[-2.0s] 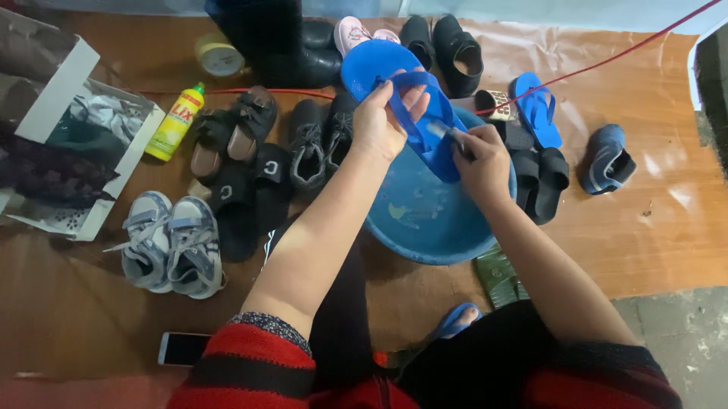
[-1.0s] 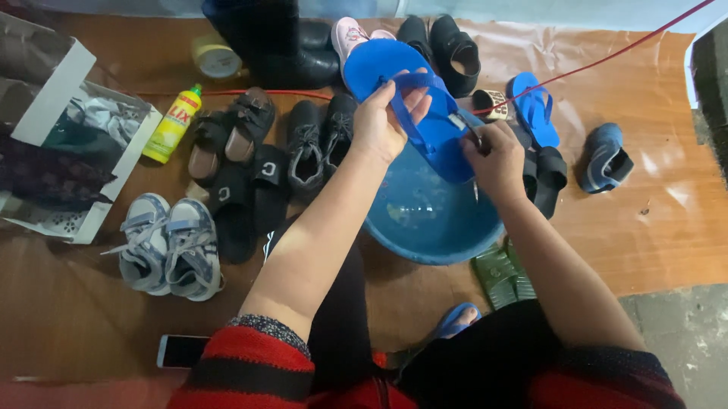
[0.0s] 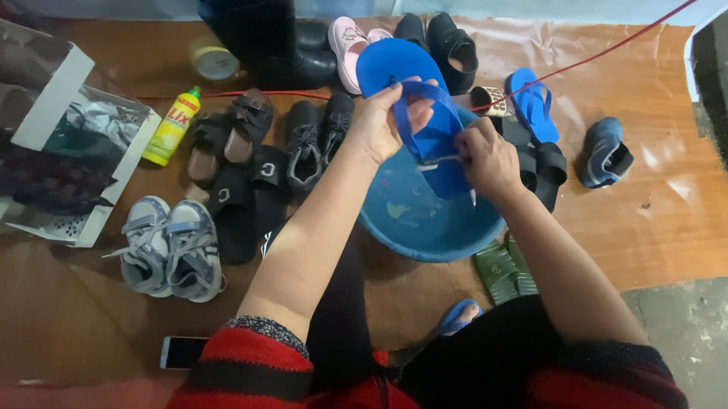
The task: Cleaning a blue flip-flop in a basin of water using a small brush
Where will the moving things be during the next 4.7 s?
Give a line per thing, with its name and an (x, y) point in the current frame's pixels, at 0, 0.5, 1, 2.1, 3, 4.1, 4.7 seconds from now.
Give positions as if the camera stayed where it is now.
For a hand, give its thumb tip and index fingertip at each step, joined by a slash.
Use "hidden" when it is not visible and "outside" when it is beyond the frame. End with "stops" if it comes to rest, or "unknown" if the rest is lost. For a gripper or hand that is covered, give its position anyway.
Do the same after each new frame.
blue flip-flop: (421, 112) (418, 116) (425, 133) (441, 141) (434, 143) (427, 128) (405, 112)
dark toothbrush: (453, 159) (505, 128) (469, 125) (486, 121) (470, 134) (483, 121) (473, 152)
left hand: (400, 83)/(417, 78) (397, 81)/(413, 79) (429, 108)/(426, 112) (445, 132)/(444, 138) (434, 122)/(434, 129) (417, 105)/(419, 118) (396, 82)/(408, 95)
right hand: (463, 141)/(463, 145) (488, 124)/(495, 130) (483, 131)/(479, 118) (500, 132)/(501, 122) (482, 138)/(480, 135) (493, 134)/(491, 124) (485, 162)/(479, 151)

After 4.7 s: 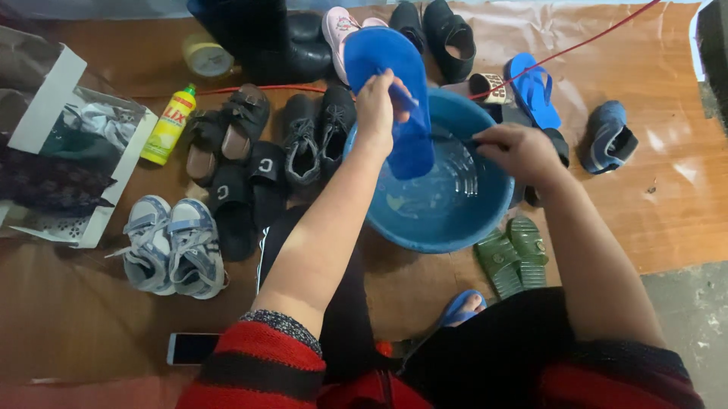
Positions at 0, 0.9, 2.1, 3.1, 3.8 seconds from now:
dark toothbrush: (469, 141) (456, 138) (461, 154) (427, 170) (433, 167)
left hand: (388, 72)/(401, 84) (383, 65)/(397, 72) (379, 68)/(390, 74) (372, 70)/(389, 71) (371, 69)/(388, 70)
right hand: (481, 150)/(475, 139) (473, 146)/(464, 136) (476, 159)/(466, 152) (435, 171)/(430, 140) (448, 164)/(442, 134)

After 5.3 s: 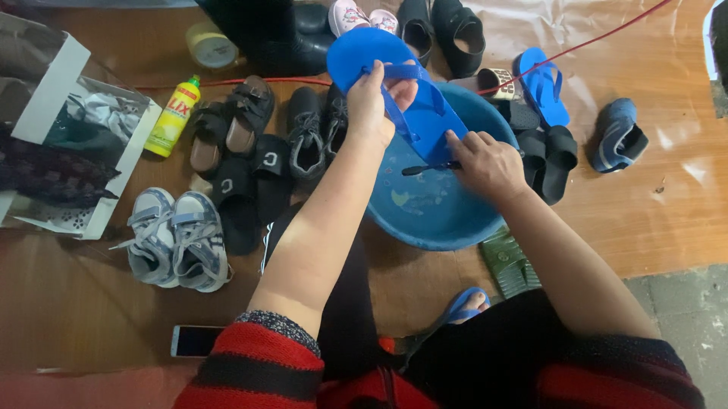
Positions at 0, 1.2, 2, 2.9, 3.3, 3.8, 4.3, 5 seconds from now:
blue flip-flop: (399, 97) (394, 92) (383, 111) (382, 96) (386, 88) (378, 90) (384, 89) (405, 91)
dark toothbrush: (439, 167) (440, 173) (436, 182) (437, 165) (434, 166) (444, 183) (456, 153) (441, 142)
left hand: (374, 61)/(390, 62) (372, 56)/(391, 57) (393, 93)/(399, 97) (380, 76)/(390, 76) (382, 61)/(393, 59) (369, 60)/(381, 59) (381, 57)/(395, 61) (405, 61)/(416, 68)
right hand: (453, 164)/(449, 132) (450, 167)/(451, 156) (437, 200)/(435, 188) (432, 187)/(438, 167) (427, 188)/(436, 166) (437, 199)/(441, 184) (453, 175)/(457, 161) (457, 153)/(448, 142)

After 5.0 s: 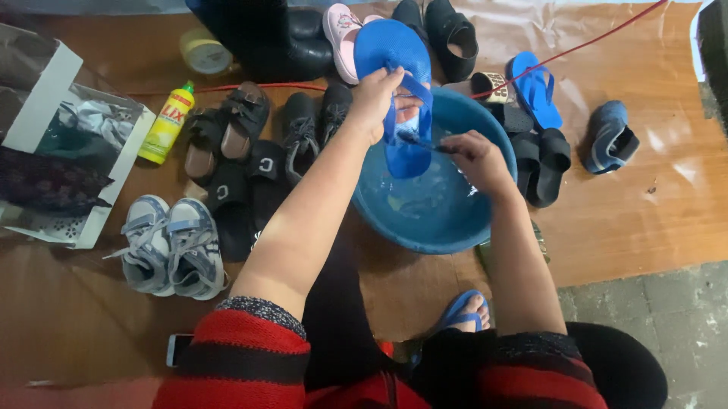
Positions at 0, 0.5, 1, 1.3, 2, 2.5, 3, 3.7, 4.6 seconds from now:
blue flip-flop: (399, 97) (389, 88) (387, 90) (387, 95) (436, 107) (424, 99) (422, 91) (412, 89) (409, 92)
dark toothbrush: (436, 147) (456, 185) (450, 154) (442, 179) (460, 150) (464, 142) (463, 142) (458, 158) (464, 144)
left hand: (399, 67)/(410, 74) (384, 60)/(397, 64) (385, 62)/(398, 68) (390, 64)/(395, 72) (436, 70)/(440, 79) (423, 61)/(432, 68) (416, 58)/(429, 62) (408, 59)/(422, 62) (402, 57)/(415, 61)
right hand: (452, 157)/(443, 146) (468, 187)/(464, 188) (464, 167)/(460, 152) (460, 177)/(458, 172) (482, 155)/(470, 143) (490, 148)/(478, 138) (483, 149)/(471, 137) (485, 160)/(471, 152) (488, 152)/(476, 142)

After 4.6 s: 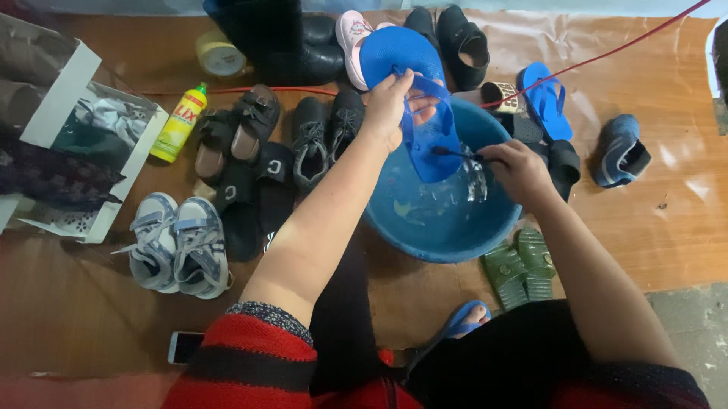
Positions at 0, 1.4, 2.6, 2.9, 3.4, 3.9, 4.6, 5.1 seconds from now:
blue flip-flop: (415, 103) (422, 126) (439, 150) (443, 153) (444, 148) (440, 143) (445, 153) (452, 162)
dark toothbrush: (469, 156) (482, 191) (504, 123) (498, 131) (504, 115) (485, 161) (438, 150) (449, 156)
left hand: (409, 70)/(422, 74) (442, 106)/(438, 110) (461, 137)/(456, 134) (466, 138)/(463, 137) (465, 138)/(462, 137) (461, 127)/(459, 128) (472, 123)/(466, 135) (477, 118)/(460, 150)
right hand: (492, 165)/(480, 154) (499, 200)/(485, 195) (529, 142)/(522, 123) (523, 146)/(511, 132) (524, 136)/(519, 120) (503, 161)/(486, 155) (458, 155)/(468, 141) (469, 156)/(471, 149)

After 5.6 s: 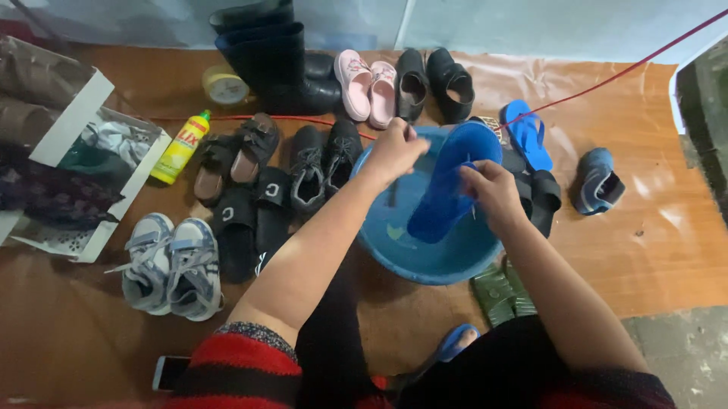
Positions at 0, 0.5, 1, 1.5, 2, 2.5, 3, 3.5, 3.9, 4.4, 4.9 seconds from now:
blue flip-flop: (454, 182) (458, 187) (472, 150) (465, 168) (454, 178) (435, 192) (435, 181) (449, 170) (457, 172) (462, 174) (445, 191)
dark toothbrush: (398, 168) (429, 149) (423, 151) (411, 186) (418, 160) (403, 145) (409, 156) (413, 176) (415, 191) (413, 184) (408, 156)
left hand: (427, 143)/(413, 144) (430, 153)/(435, 145) (420, 165)/(423, 159) (412, 178)/(415, 180) (406, 161)/(414, 160) (395, 156)/(402, 151) (394, 169)/(403, 162) (408, 171)/(419, 169) (408, 185)/(415, 187) (404, 180)/(411, 182) (400, 159)/(403, 157)
right hand: (462, 170)/(462, 170) (460, 169)/(459, 170) (482, 152)/(484, 158) (487, 144)/(488, 152) (474, 146)/(473, 154) (445, 155)/(446, 164) (458, 160)/(457, 158) (481, 164)/(473, 148) (485, 139)/(486, 150) (484, 142)/(483, 153) (454, 154)/(454, 165)

